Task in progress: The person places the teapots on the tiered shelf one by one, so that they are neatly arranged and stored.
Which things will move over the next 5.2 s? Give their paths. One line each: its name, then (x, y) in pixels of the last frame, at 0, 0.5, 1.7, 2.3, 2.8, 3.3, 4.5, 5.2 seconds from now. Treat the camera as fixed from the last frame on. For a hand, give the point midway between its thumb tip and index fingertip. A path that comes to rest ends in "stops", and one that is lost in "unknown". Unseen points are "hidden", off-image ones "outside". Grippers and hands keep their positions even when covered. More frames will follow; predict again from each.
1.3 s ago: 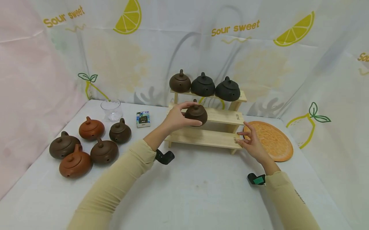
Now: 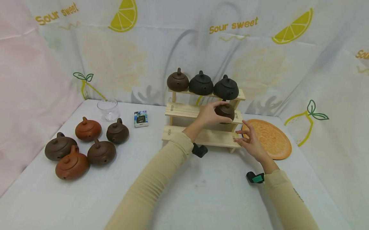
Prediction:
small dark brown clay teapot: (118, 133) (118, 133) (118, 133) (118, 133) (118, 133) (118, 133) (134, 134) (138, 134)
left hand: (227, 111) (230, 110) (186, 113) (156, 115) (132, 115) (118, 117) (132, 127) (135, 127)

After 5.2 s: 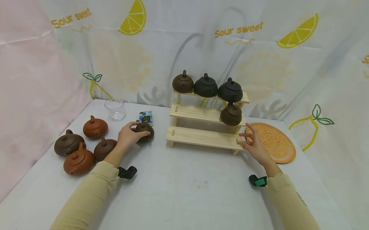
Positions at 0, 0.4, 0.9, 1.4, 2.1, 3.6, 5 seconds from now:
small dark brown clay teapot: (144, 133) (148, 125) (164, 119) (180, 114) (197, 114) (211, 112) (210, 112)
left hand: (140, 127) (145, 120) (161, 114) (178, 109) (197, 109) (205, 108) (151, 121)

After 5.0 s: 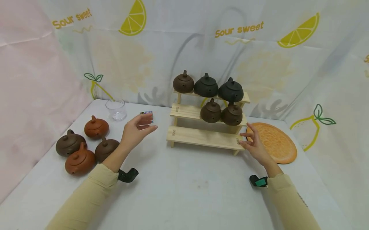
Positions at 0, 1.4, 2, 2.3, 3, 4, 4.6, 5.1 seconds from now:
round brown clay teapot: (108, 151) (108, 151) (109, 150) (121, 150) (126, 149) (147, 125) (167, 112) (178, 109)
left hand: (151, 121) (111, 144) (114, 151) (125, 150) (126, 148) (145, 123) (166, 111) (177, 107)

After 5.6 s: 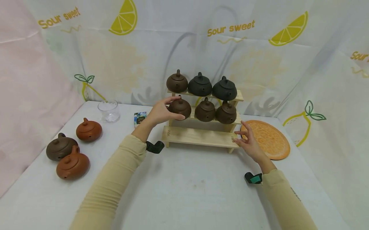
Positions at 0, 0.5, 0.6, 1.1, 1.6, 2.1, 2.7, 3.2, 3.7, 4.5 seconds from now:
left hand: (179, 107) (178, 105) (178, 105) (170, 109) (150, 112) (125, 116) (89, 131) (70, 149) (64, 158) (68, 159)

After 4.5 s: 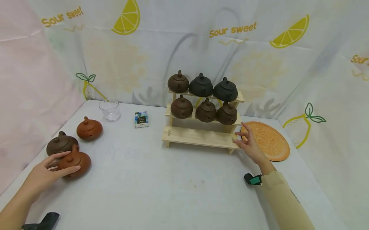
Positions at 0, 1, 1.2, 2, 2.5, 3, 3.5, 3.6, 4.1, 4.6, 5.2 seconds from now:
orange-red clay teapot: (75, 164) (107, 151) (119, 146) (152, 139) (168, 136) (182, 135) (199, 139) (201, 139) (213, 140) (221, 140) (225, 139)
left hand: (68, 158) (101, 146) (112, 142) (149, 134) (166, 132) (180, 131) (198, 135) (201, 135) (213, 135) (222, 136) (225, 134)

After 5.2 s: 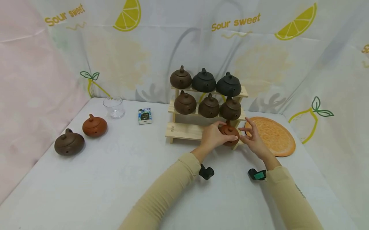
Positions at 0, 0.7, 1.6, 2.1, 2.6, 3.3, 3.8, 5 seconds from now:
wide dark brown clay teapot: (69, 144) (69, 144) (69, 144) (69, 144) (69, 144) (69, 144) hidden (119, 129)
left hand: (228, 130) (217, 133) (138, 126) (96, 131) (71, 133) (71, 138) unknown

